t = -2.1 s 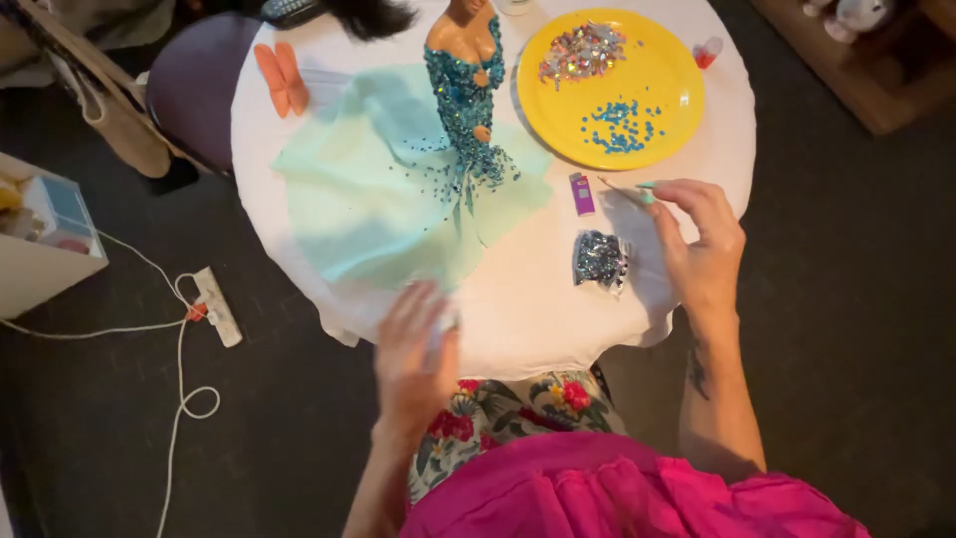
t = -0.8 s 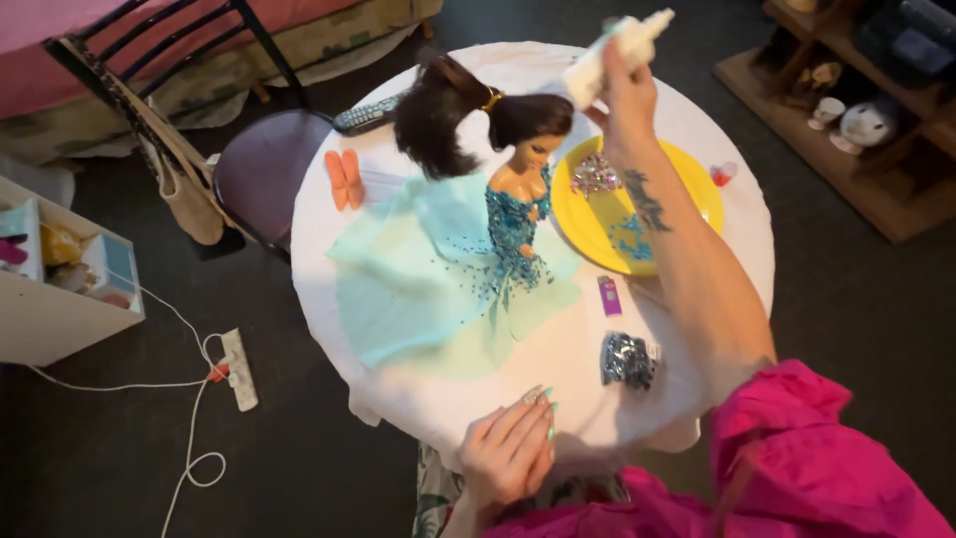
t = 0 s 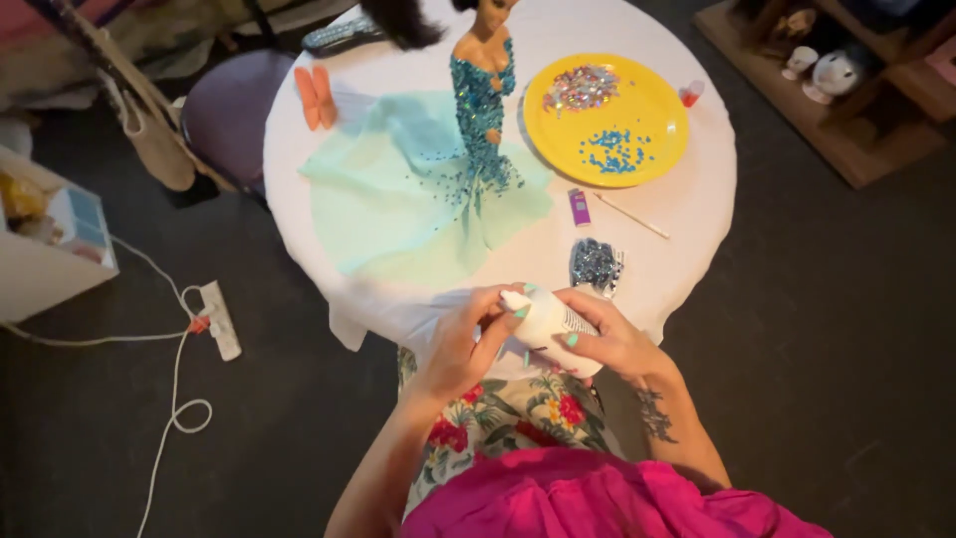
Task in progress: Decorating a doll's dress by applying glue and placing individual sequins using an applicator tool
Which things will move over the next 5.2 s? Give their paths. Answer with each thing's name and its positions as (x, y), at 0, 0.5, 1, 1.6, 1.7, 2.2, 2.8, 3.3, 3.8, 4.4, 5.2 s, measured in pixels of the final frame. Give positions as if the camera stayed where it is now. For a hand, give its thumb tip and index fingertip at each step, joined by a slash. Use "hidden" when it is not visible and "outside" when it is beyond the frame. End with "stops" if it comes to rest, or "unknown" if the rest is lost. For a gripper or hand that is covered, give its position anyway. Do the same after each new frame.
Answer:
white glue bottle: (556, 326) (551, 313) (637, 277) (584, 294) (583, 308) (553, 350) (551, 310) (578, 316) (599, 305) (594, 300) (580, 297)
left hand: (523, 317)/(521, 285) (527, 301)/(507, 278) (639, 247)/(625, 220) (555, 299)/(536, 285) (549, 306)/(521, 292) (532, 351)/(499, 329) (507, 258)/(482, 314) (517, 311)/(515, 304) (528, 287)/(523, 285) (521, 299)/(523, 289) (497, 270)/(514, 330)
right hand: (560, 335)/(534, 308) (563, 292)/(524, 296) (654, 279)/(613, 254) (606, 293)/(574, 272) (609, 305)/(576, 288) (584, 342)/(545, 329) (544, 336)/(561, 287) (586, 317)/(581, 292) (587, 326)/(627, 278) (596, 316)/(632, 266) (574, 325)/(612, 263)

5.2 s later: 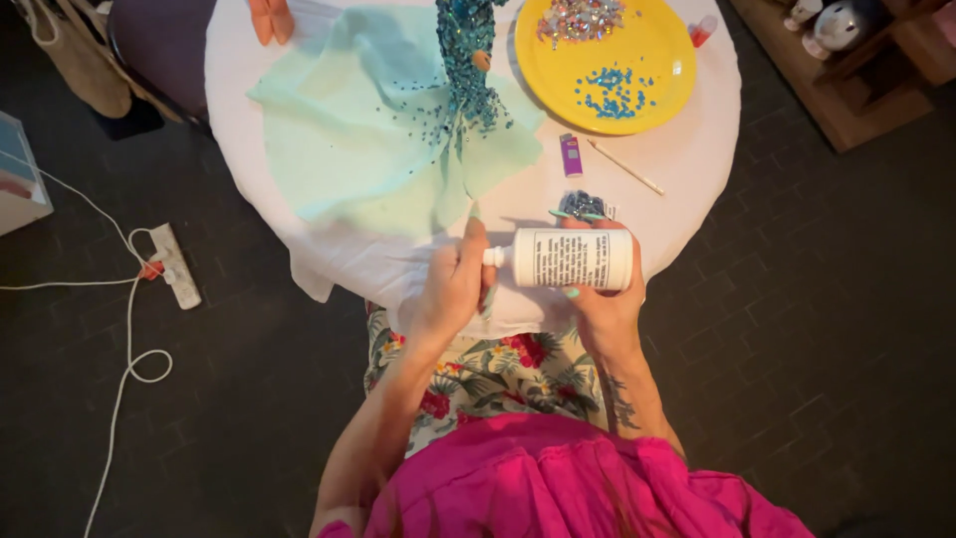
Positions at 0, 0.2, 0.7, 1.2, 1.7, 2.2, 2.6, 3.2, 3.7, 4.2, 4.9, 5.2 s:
white glue bottle: (569, 259) (578, 251) (615, 213) (651, 183) (675, 168) (665, 161) (669, 152) (948, 228) (783, 132) (773, 77) (745, 85) (704, 99)
small white bottle cap: (487, 257) (490, 255) (464, 228) (430, 227) stops
left hand: (477, 224)/(493, 291) (506, 258)/(507, 231) (484, 232)/(465, 215) (442, 234)/(423, 214) (438, 240)/(411, 212) (438, 243)/(408, 215) (438, 243)/(410, 218) (426, 249)/(409, 225) (426, 248)/(409, 226) (426, 250)/(412, 228) (426, 252)/(412, 232) (420, 249)/(403, 228)
right hand: (558, 287)/(602, 221) (579, 257)/(594, 225) (655, 218)/(607, 188) (703, 190)/(650, 156) (727, 176)/(672, 141) (720, 160)/(670, 136) (725, 155)/(671, 140) outside (826, 142)/(788, 96) (796, 88)/(770, 39) (803, 86)/(730, 35) (753, 105)/(693, 63)

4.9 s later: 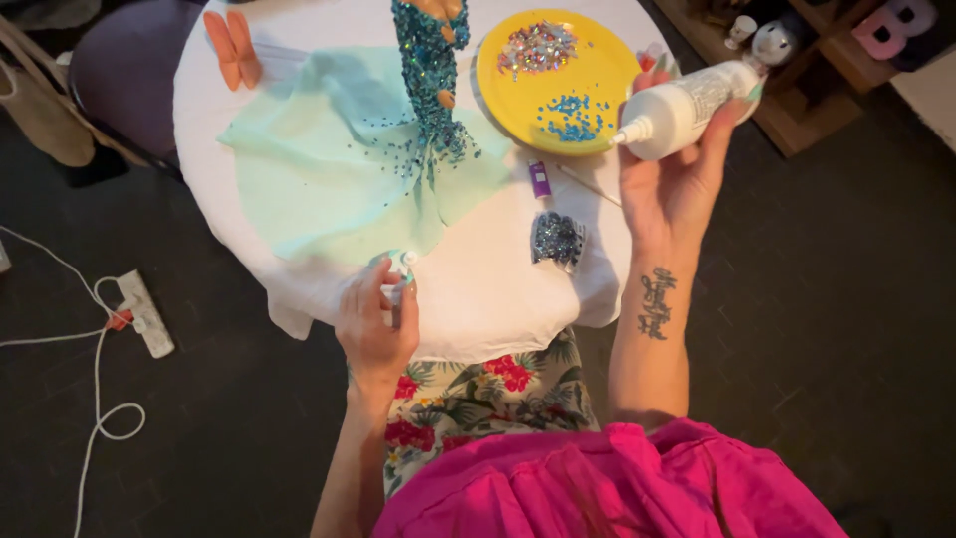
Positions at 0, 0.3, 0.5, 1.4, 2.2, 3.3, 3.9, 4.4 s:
white glue bottle: (687, 111) (652, 124) (619, 144) (717, 215) (699, 127) (549, 164) (562, 187) (544, 201)
left hand: (404, 282)/(389, 264) (398, 279)/(379, 260) (388, 276)/(370, 254) (470, 277)/(463, 248) (458, 286)/(460, 265) (395, 239)/(384, 222) (458, 225)/(425, 216) (436, 215)/(426, 218)
right hand: (736, 111)/(670, 67) (696, 129)/(640, 92) (660, 136)/(600, 116) (731, 205)/(721, 198) (708, 114)/(710, 117) (517, 168)/(569, 130) (538, 185)/(596, 157) (516, 208)/(587, 174)

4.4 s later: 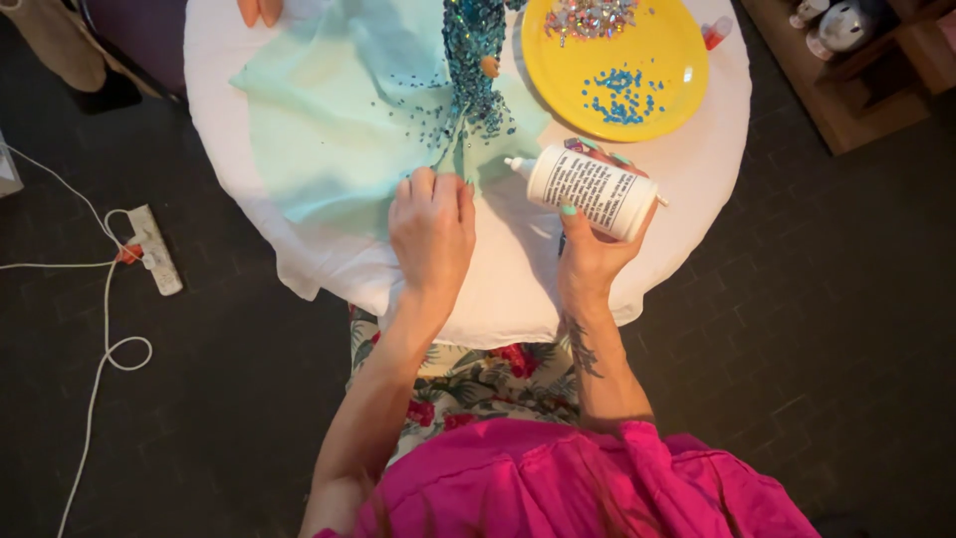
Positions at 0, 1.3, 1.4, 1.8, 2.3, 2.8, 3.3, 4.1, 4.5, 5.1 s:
white glue bottle: (589, 191) (545, 164) (549, 163) (540, 162) (546, 165) (539, 164) (541, 165) (542, 163) (549, 168) (503, 201)
right hand: (556, 195)/(640, 167) (489, 172)/(579, 134) (487, 169)/(582, 131) (490, 173)/(578, 137) (486, 171)/(581, 136) (481, 170)/(571, 135) (482, 170)/(576, 136) (483, 171)/(576, 135) (492, 170)/(587, 140) (476, 218)/(529, 200)

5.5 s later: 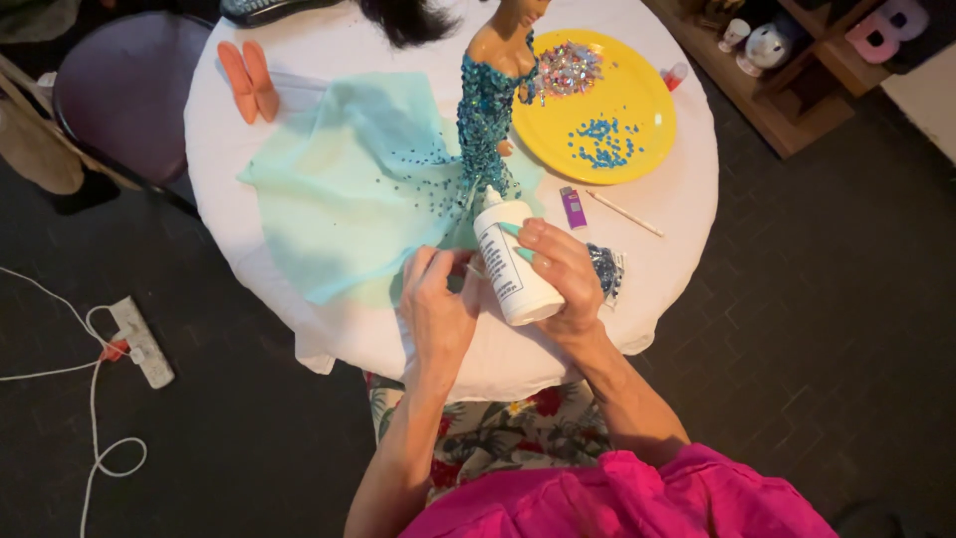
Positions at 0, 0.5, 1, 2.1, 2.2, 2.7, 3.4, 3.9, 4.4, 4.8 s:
white glue bottle: (517, 262) (513, 255) (575, 242) (585, 144) stops
doll in blue sequin dress with mint skirt: (484, 133) (483, 133) (482, 135) (460, 141) stops
right hand: (502, 292)/(534, 262) (500, 292)/(529, 253) (525, 249)/(617, 225) (573, 156)/(600, 123) (576, 151)/(603, 119) (568, 154)/(595, 119) (573, 148)/(589, 122) (577, 149)/(590, 123) (581, 149)/(590, 123) (572, 149)/(590, 124)

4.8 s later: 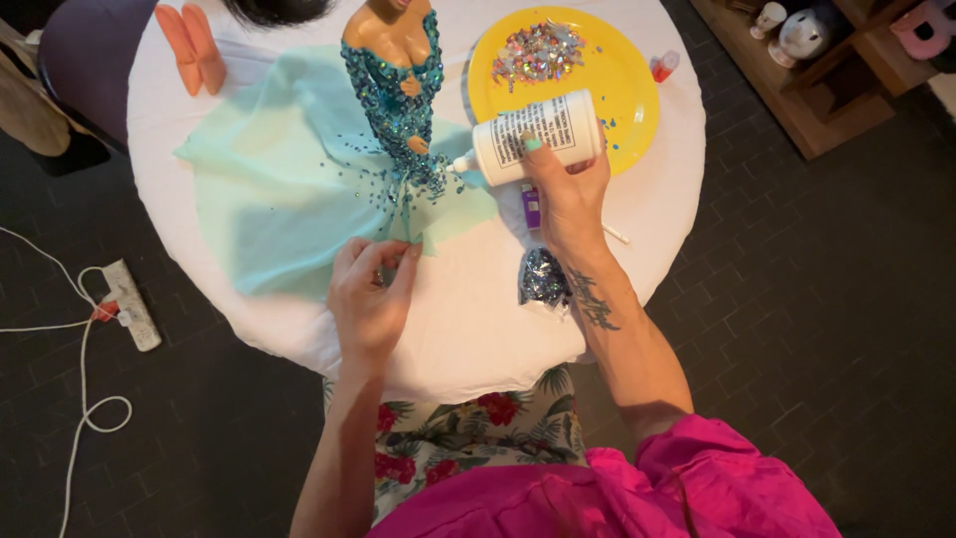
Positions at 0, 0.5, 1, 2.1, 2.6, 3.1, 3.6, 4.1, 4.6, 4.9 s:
white glue bottle: (535, 139) (532, 137) (537, 138) (530, 155) (536, 151) (530, 156) (538, 152) (533, 163) (522, 243) (509, 257)
right hand: (523, 147)/(548, 119) (520, 143)/(548, 116) (520, 147)/(549, 119) (516, 165)/(550, 128) (521, 159)/(559, 132) (510, 165)/(557, 132) (520, 162)/(564, 132) (518, 177)/(568, 136) (476, 271)/(554, 216) (473, 263)/(548, 222)

